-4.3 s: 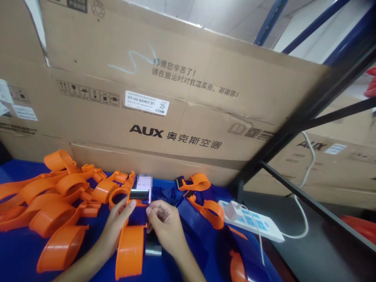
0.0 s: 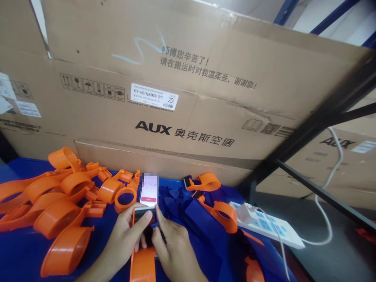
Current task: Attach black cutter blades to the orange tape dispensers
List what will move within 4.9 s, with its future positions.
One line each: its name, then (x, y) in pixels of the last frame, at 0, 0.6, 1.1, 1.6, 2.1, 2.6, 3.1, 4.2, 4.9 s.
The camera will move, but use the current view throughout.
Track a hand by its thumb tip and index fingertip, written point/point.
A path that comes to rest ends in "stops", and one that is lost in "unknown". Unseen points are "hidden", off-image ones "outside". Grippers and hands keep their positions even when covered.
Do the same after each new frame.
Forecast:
orange tape dispenser: (142, 255) (131, 258) (130, 259) (140, 259) (135, 259) (133, 252) (134, 254) (137, 257) (126, 245)
black cutter cover: (143, 214) hidden hidden (143, 216) (143, 216) (141, 205) (142, 206) (145, 212) (166, 201)
silver serrated blade: hidden hidden hidden (143, 211) (141, 211) (132, 201) (133, 201) (141, 206) (128, 193)
left hand: (151, 209)/(151, 214) (147, 205)/(147, 221) (147, 203)/(146, 220) (152, 212)/(154, 210) (150, 211)/(152, 218) (143, 198)/(143, 209) (143, 200)/(143, 206) (148, 206)/(149, 209) (133, 194)/(134, 202)
right hand: (156, 228)/(152, 202) (157, 229)/(152, 205) (155, 231)/(152, 207) (157, 227)/(155, 200) (163, 225)/(152, 219) (171, 206)/(167, 199) (164, 213)/(156, 204) (159, 219)/(154, 206) (171, 208)/(170, 200)

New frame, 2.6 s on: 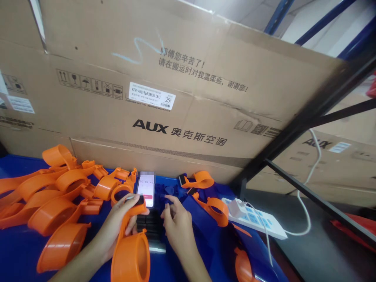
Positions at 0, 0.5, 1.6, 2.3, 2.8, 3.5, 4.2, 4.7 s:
orange tape dispenser: (130, 244) (131, 247) (134, 250) (123, 239) (127, 246) (127, 253) (100, 229) (103, 230)
black cutter cover: (139, 201) (139, 201) (142, 207) (163, 197) (149, 224) hidden hidden hidden
silver serrated blade: (130, 197) (131, 197) (138, 202) (126, 189) (135, 197) (145, 207) (166, 199) hidden
left hand: (140, 194)/(140, 204) (140, 195)/(140, 202) (145, 201)/(146, 205) (130, 190)/(131, 198) (138, 198)/(138, 206) (144, 209)/(145, 211) (107, 184)/(110, 189) unknown
right hand: (167, 201)/(163, 195) (161, 208)/(153, 199) (156, 213)/(151, 201) (167, 203)/(167, 196) (151, 226)/(147, 222) (156, 208)/(153, 212) (174, 204)/(172, 208) (124, 249)/(124, 251)

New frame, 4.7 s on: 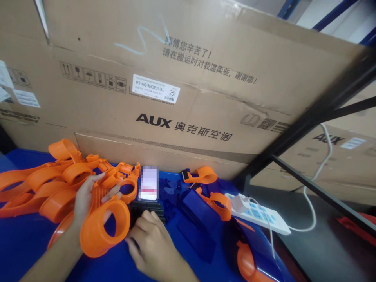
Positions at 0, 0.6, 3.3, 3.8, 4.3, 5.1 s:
orange tape dispenser: (108, 221) (111, 222) hidden (67, 244) stops
orange tape dispenser: (248, 257) (248, 257) (256, 267) (204, 262) (147, 256) (145, 248)
blue tape strip: (261, 249) (261, 249) (265, 254) (220, 247) (162, 238) (149, 229)
right hand: (129, 239)/(128, 241) (134, 235)/(133, 240) (250, 258)/(253, 242) unknown

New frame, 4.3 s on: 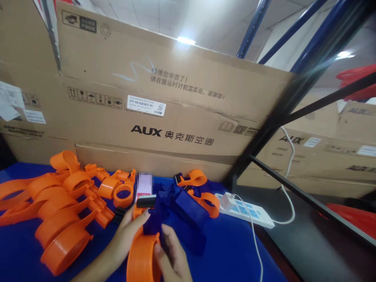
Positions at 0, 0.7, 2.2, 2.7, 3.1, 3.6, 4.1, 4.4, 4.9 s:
orange tape dispenser: (142, 247) (141, 240) hidden (124, 243) (126, 244) (127, 245) (135, 243) (140, 243) (139, 243)
black cutter cover: (146, 203) (144, 200) hidden (138, 202) (139, 204) (140, 206) (143, 215) stops
silver serrated blade: (146, 197) (144, 195) hidden (140, 197) (141, 199) (142, 202) (144, 210) stops
blue tape strip: (153, 222) (143, 217) (185, 203) (184, 201) (184, 197) stops
left hand: (149, 208)/(149, 199) (146, 199)/(149, 197) unknown
right hand: (160, 236)/(155, 222) (149, 209)/(151, 222) (186, 208)/(181, 207) (188, 214)/(181, 208) (187, 212)/(180, 208) (186, 214)/(178, 213) (154, 231)/(153, 205) (154, 228)/(152, 205) (153, 227)/(152, 202)

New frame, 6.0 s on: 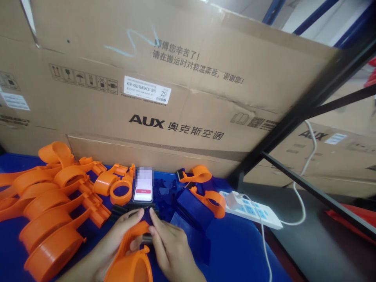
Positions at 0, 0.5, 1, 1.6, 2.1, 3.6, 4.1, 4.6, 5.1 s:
orange tape dispenser: (129, 257) (130, 259) (124, 258) (124, 260) (130, 260) (116, 253) (94, 246) (98, 252) (100, 251)
silver serrated blade: hidden (140, 214) (134, 207) (134, 208) (138, 213) (169, 204) hidden hidden hidden
left hand: (144, 204)/(146, 223) (148, 212)/(150, 220) (141, 205)/(141, 216) (141, 205)/(142, 213) (147, 212)/(149, 218) (131, 202)/(135, 200) (113, 192)/(118, 191) (116, 193)/(122, 192) (119, 191)/(126, 194)
right hand: (153, 231)/(150, 206) (152, 233)/(150, 209) (171, 206)/(172, 221) (170, 207)/(167, 212) (150, 229)/(146, 215) (176, 208)/(175, 214) (153, 238)/(150, 242) (142, 242)/(140, 246) (143, 238)/(139, 241)

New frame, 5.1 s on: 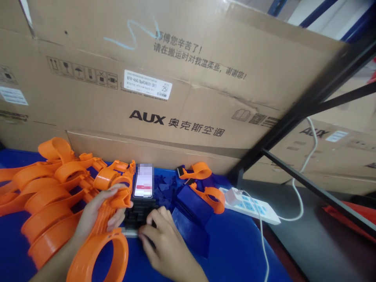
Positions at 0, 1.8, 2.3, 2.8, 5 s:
orange tape dispenser: (102, 243) (56, 242) stops
orange tape dispenser: (211, 199) (214, 197) (221, 203) (221, 204) (131, 240)
black cutter cover: hidden hidden hidden (184, 177) (138, 197)
blue tape strip: hidden hidden hidden (205, 212) (188, 210)
right hand: (144, 233)/(140, 235) (215, 194)/(213, 184) (230, 198)/(225, 187) (239, 203)/(233, 186) (190, 203)/(198, 216)

